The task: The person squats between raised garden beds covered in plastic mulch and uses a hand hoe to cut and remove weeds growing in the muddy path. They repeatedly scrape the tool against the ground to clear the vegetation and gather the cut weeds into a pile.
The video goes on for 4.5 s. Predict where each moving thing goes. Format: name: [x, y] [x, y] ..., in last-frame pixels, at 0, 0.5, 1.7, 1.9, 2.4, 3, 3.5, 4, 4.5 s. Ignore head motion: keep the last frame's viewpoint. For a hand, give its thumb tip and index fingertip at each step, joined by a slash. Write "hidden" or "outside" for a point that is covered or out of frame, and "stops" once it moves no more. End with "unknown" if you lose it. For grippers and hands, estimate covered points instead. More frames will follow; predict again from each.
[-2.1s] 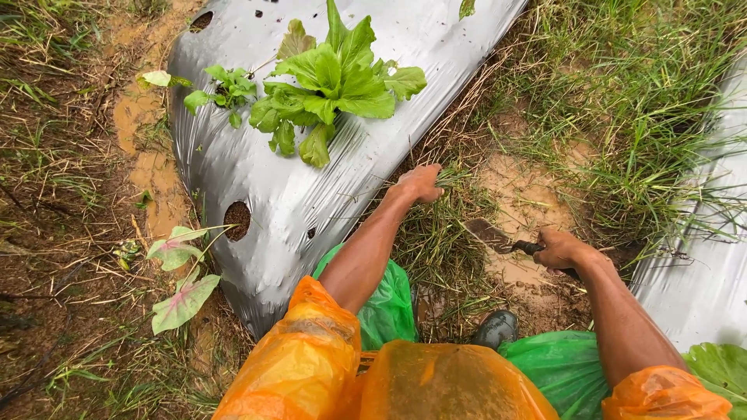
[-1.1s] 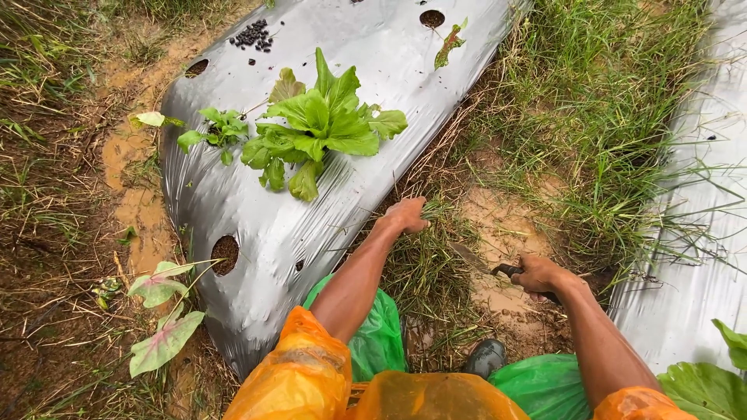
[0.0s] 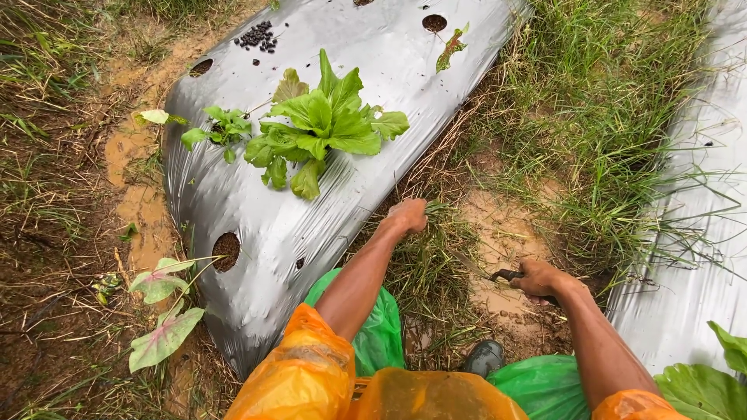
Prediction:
hand hoe with black handle: [496, 274] [496, 274] [495, 274] [494, 273] [494, 272] [494, 271] [493, 270] [493, 269] [504, 205]
right hand: [513, 286]/[523, 292] [512, 284]/[520, 289] [511, 285]/[519, 288] [511, 286]/[520, 288] [511, 284]/[521, 290] [509, 283]/[517, 286] [510, 281]/[517, 285] [510, 280]/[518, 285] [506, 238]/[515, 234]

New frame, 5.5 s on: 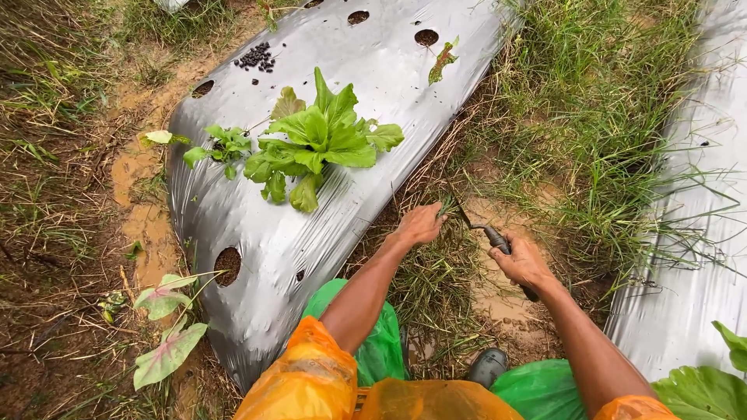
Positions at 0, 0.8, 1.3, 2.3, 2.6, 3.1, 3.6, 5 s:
hand hoe with black handle: [481, 228] [474, 230] [475, 230] [479, 230] [487, 229] [500, 232] [496, 229] [471, 228]
handful of grassy weeds: [445, 210] [431, 207] [433, 207] [437, 204] [438, 203] [437, 201] [432, 203] [426, 208]
left hand: [442, 219]/[441, 219] [426, 206]/[422, 205] [429, 211]/[426, 204] [432, 211]/[431, 203] [430, 209]/[431, 203] [435, 209]/[431, 201] [426, 221]/[424, 212] [416, 222]/[419, 215]
right hand: [493, 254]/[496, 256] [490, 257]/[496, 261] [491, 259]/[498, 262] [492, 256]/[500, 258] [499, 256]/[507, 259] [512, 259]/[520, 263] [508, 257]/[516, 262] [489, 257]/[494, 259]

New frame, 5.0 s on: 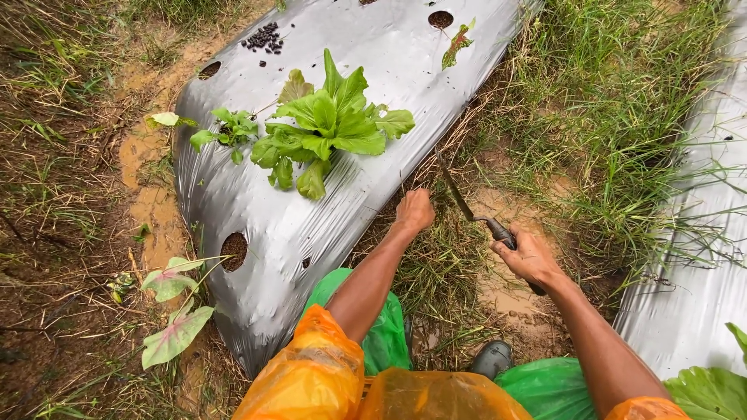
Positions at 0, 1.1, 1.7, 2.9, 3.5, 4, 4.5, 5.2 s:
hand hoe with black handle: [481, 219] [480, 219] [503, 209] [482, 216] [482, 216] [481, 217] [481, 217] [494, 225]
left hand: [425, 212]/[428, 204] [436, 208]/[448, 198] [434, 192]/[431, 191] [437, 194]/[438, 200] stops
right hand: [498, 250]/[504, 252] [493, 247]/[500, 253] [507, 237]/[514, 246] [493, 246]/[499, 251] [496, 248]/[502, 251] [496, 248]/[502, 249] [497, 248]/[502, 248] [505, 253]/[513, 256]

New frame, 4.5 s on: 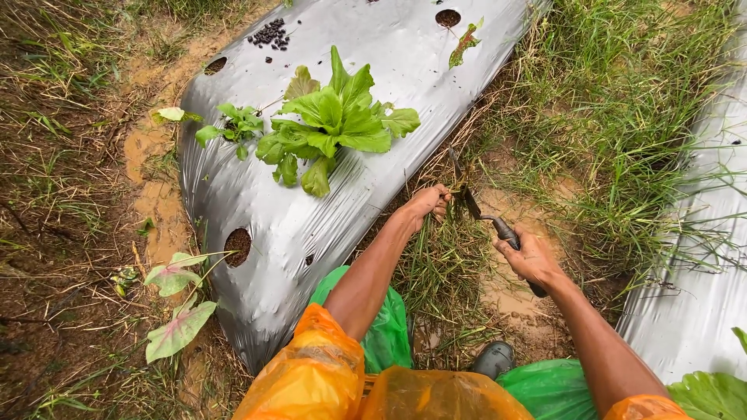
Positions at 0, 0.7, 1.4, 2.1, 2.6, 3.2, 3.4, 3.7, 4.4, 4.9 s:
hand hoe with black handle: [487, 217] [499, 225] [502, 267] stops
right hand: [502, 248]/[507, 249] [510, 254]/[518, 256] [521, 282]/[533, 288] [521, 283]/[534, 291] stops

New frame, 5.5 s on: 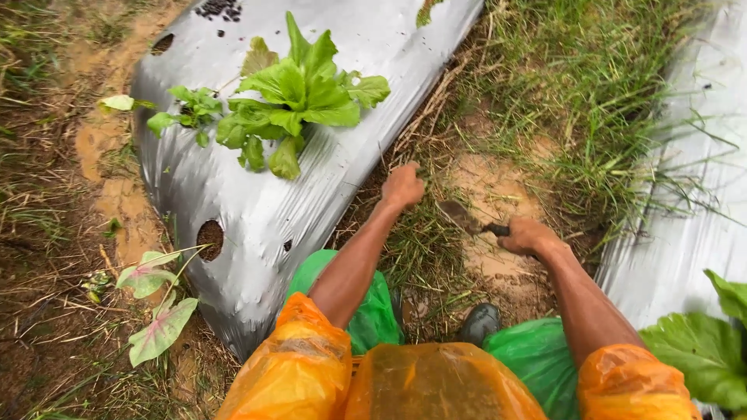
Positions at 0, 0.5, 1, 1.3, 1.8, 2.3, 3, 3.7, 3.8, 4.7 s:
hand hoe with black handle: [484, 228] [513, 209] [567, 152] [557, 188] [557, 183] [555, 184] [552, 183] [551, 185] stops
handful of grassy weeds: [423, 180] [435, 193] stops
right hand: [501, 242]/[515, 245] [513, 236]/[527, 240] [550, 181]/[558, 188] [552, 208]/[549, 217] [554, 207]/[550, 219] [553, 208]/[549, 219] [550, 210]/[548, 219] [549, 211]/[551, 218] [548, 210]/[554, 218] [547, 210]/[544, 218]

